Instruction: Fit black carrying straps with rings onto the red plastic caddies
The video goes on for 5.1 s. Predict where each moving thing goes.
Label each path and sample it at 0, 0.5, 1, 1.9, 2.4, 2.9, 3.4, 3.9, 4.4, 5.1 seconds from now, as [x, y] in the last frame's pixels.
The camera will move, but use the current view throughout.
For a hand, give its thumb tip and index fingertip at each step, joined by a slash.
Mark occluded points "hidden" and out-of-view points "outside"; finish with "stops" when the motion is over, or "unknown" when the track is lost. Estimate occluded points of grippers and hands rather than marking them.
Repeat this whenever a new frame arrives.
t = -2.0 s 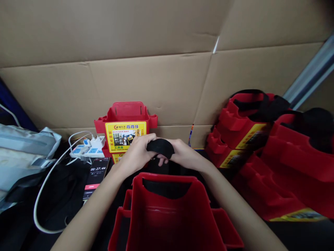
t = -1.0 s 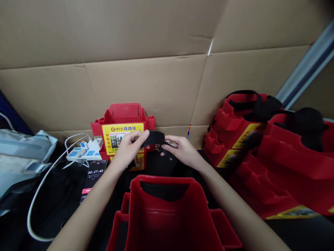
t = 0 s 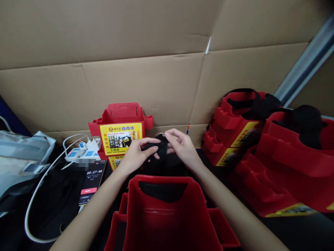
black strap with metal rings: [161, 144] [158, 144] [158, 143] [159, 149] [159, 147] [167, 153] [161, 149] [160, 150] [159, 154] [154, 151]
left hand: [159, 148]/[162, 142] [159, 146]/[159, 140] [152, 146]/[152, 147] [155, 149]/[155, 150] [153, 145]/[152, 145] [155, 150]/[156, 152] [157, 151]/[158, 152] [160, 155]/[158, 151] [154, 150]/[149, 149] [151, 151]/[143, 154]
right hand: [165, 133]/[164, 136] [160, 143]/[163, 139] [161, 141]/[163, 141] [163, 144]/[160, 141] [171, 152]/[168, 147] [183, 133]/[181, 131] [160, 151]/[162, 151] [157, 149]/[156, 147] [167, 153]/[166, 151] [162, 149]/[164, 153]

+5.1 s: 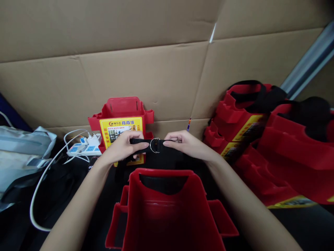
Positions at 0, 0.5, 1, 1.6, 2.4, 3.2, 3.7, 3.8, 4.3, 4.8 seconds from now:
red plastic caddy with yellow label: [168, 213] [168, 213] [168, 213] [168, 213] [168, 221] [170, 219] [161, 213] [162, 214] [163, 224] [163, 218]
black strap with metal rings: [155, 145] [156, 140] [158, 130] [152, 206] [162, 209] [153, 200] [144, 190] [145, 190] [143, 192] [157, 195]
left hand: [152, 145]/[144, 149] [142, 139]/[138, 138] [123, 127]/[129, 124] [110, 160]/[113, 168] [144, 217]/[141, 231] [144, 172]/[144, 168] [137, 148]/[140, 146] [136, 144]/[143, 144] [146, 159]/[144, 148] [139, 218]/[142, 224]
right hand: [164, 143]/[165, 147] [174, 136]/[174, 141] [205, 118]/[198, 122] [213, 161]/[204, 164] [192, 232]/[190, 245] [197, 181]/[187, 162] [190, 180]/[176, 159] [189, 178]/[176, 159] [151, 185]/[163, 195] [167, 205]/[172, 208]

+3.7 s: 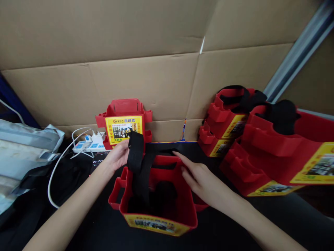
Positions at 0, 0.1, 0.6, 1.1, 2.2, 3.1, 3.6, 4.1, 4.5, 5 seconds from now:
red plastic caddy with yellow label: [158, 194] [158, 194] [158, 195] [159, 196] [181, 140] [177, 141] stops
black strap with metal rings: [144, 176] [144, 175] [142, 171] [153, 177] [181, 129] [173, 130] stops
left hand: [137, 142]/[140, 140] [137, 138]/[143, 139] [145, 148]/[143, 140] [139, 198]/[142, 202] [172, 144]/[159, 132] [153, 188]/[159, 173] [146, 187]/[153, 174] unknown
right hand: [181, 166]/[171, 151] [180, 165]/[171, 151] [149, 168]/[158, 177] [163, 188]/[167, 192] [189, 156]/[193, 141] [155, 183]/[151, 168] unknown

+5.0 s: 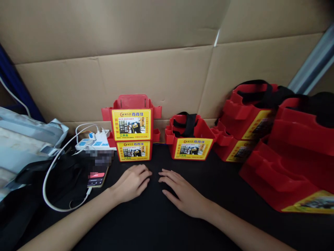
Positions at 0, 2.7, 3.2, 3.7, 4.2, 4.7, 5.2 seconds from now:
red plastic caddy with yellow label: [131, 118] hidden [165, 179] stops
black strap with metal rings: hidden hidden [157, 134] [165, 111] [163, 114] [199, 101] [204, 136]

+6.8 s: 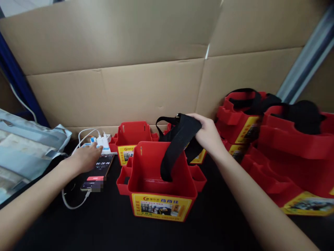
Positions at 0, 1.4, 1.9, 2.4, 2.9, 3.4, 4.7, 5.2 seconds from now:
black strap with metal rings: [182, 136] [186, 172] [216, 137] [183, 142] [173, 139] [187, 150] [174, 158] [173, 151]
left hand: [107, 154]/[110, 149] [155, 151]/[169, 147] [129, 148]/[129, 147] [181, 154]/[182, 143] [169, 143]/[165, 141] [157, 153]/[164, 156] [156, 154]/[165, 156] [164, 145]/[170, 143]
right hand: [188, 125]/[180, 118] [202, 148]/[195, 144] [209, 120]/[202, 104] [188, 123]/[191, 111] [171, 140]/[165, 130] [180, 145]/[175, 147] [176, 155]/[173, 161] [162, 181]/[155, 195]

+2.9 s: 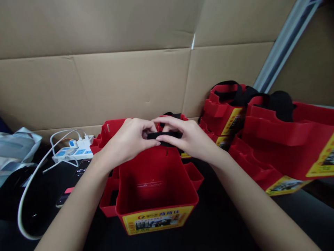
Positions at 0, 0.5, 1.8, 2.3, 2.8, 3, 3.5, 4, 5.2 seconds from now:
red plastic caddy with yellow label: [153, 190] [147, 192] [146, 194] [151, 190] [154, 192] [151, 191] [155, 190] [154, 191] [150, 189]
black strap with metal rings: [163, 137] [178, 146] [164, 157] [164, 153] [132, 175] [149, 158] [118, 143] [153, 154] hidden
left hand: [159, 141]/[154, 139] [145, 154]/[154, 156] [145, 155]/[155, 156] [153, 144]/[159, 140] unknown
right hand: [160, 138]/[153, 127] [171, 142]/[165, 145] [166, 153]/[164, 161] [152, 196]/[144, 216] [157, 170]/[146, 170] [169, 153]/[161, 153] [166, 155]/[167, 159] [163, 156]/[162, 161] [154, 173]/[140, 139]

